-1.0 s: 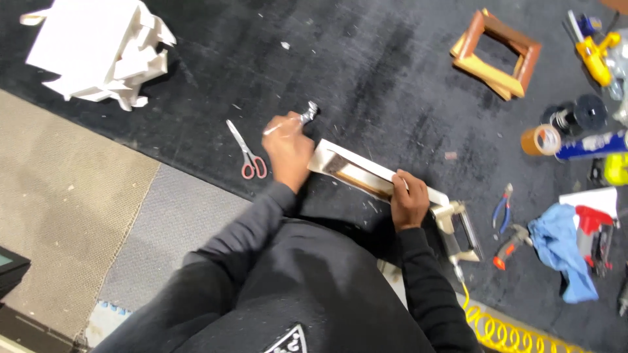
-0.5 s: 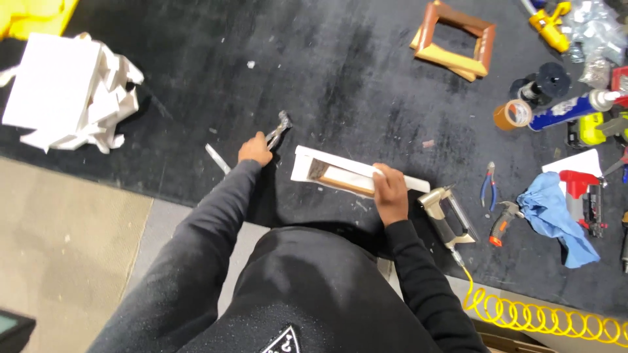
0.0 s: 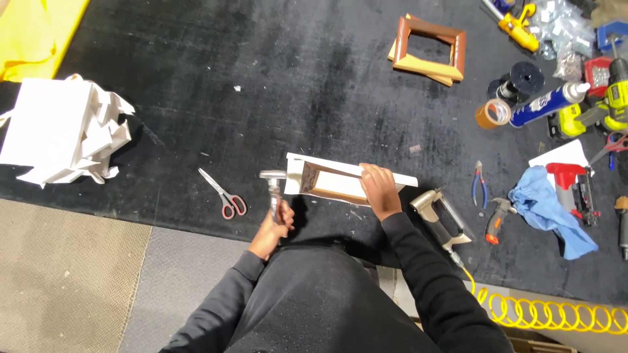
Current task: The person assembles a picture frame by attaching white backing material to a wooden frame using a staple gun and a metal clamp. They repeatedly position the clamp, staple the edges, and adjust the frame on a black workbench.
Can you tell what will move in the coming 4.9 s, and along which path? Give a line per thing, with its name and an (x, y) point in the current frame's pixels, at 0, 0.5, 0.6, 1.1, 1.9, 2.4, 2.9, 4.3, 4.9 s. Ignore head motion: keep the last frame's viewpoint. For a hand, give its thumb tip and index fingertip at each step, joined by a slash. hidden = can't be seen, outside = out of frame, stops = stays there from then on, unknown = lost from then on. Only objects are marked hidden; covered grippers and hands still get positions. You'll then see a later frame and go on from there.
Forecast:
wooden frame with white canvas: (343, 181) (337, 163) (336, 164) (337, 160) stops
metal canvas pliers: (276, 196) (329, 181) (332, 181) (338, 177) (337, 180) (336, 185) (334, 187) (323, 198) (335, 177)
left hand: (288, 235)/(288, 211) (327, 213)/(325, 200) (328, 215)/(326, 200) (336, 212)/(334, 195) (337, 205)/(336, 204) (333, 206)/(334, 203) (330, 211)/(331, 210) (313, 222)/(318, 214) (333, 212)/(336, 193)
right hand: (357, 177)/(361, 174) (350, 159)/(352, 154) (350, 161)/(352, 155) (354, 159)/(356, 159) (352, 162)/(356, 163) (353, 167)/(354, 167) (353, 167)/(354, 166) (354, 163)/(354, 152) (355, 160)/(355, 156)

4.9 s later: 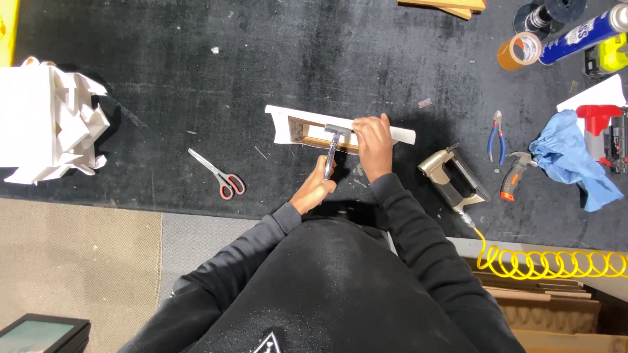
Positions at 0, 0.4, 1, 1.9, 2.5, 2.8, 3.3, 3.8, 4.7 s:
wooden frame with white canvas: (335, 129) (333, 129) (333, 128) (334, 123) (335, 115) (335, 113) (335, 122) stops
silver pneumatic staple gun: (450, 179) (450, 179) (450, 179) (450, 179) (450, 179) (450, 179) (450, 179) (446, 171) (341, 152)
left hand: (332, 190)/(335, 167) (339, 180)/(335, 171) (329, 179)/(330, 178) (332, 175)/(333, 170) (332, 172)/(332, 171) (331, 169)/(333, 168) (329, 176)/(331, 175) (329, 174)/(331, 174) (330, 169)/(334, 168)
right hand: (353, 129)/(353, 124) (351, 131)/(354, 133) (350, 136)/(353, 137) (352, 129)/(354, 129) (354, 123)/(354, 124) (352, 121)/(353, 122) (357, 139)/(356, 132) (433, 194)/(449, 171) (335, 179)/(340, 169)

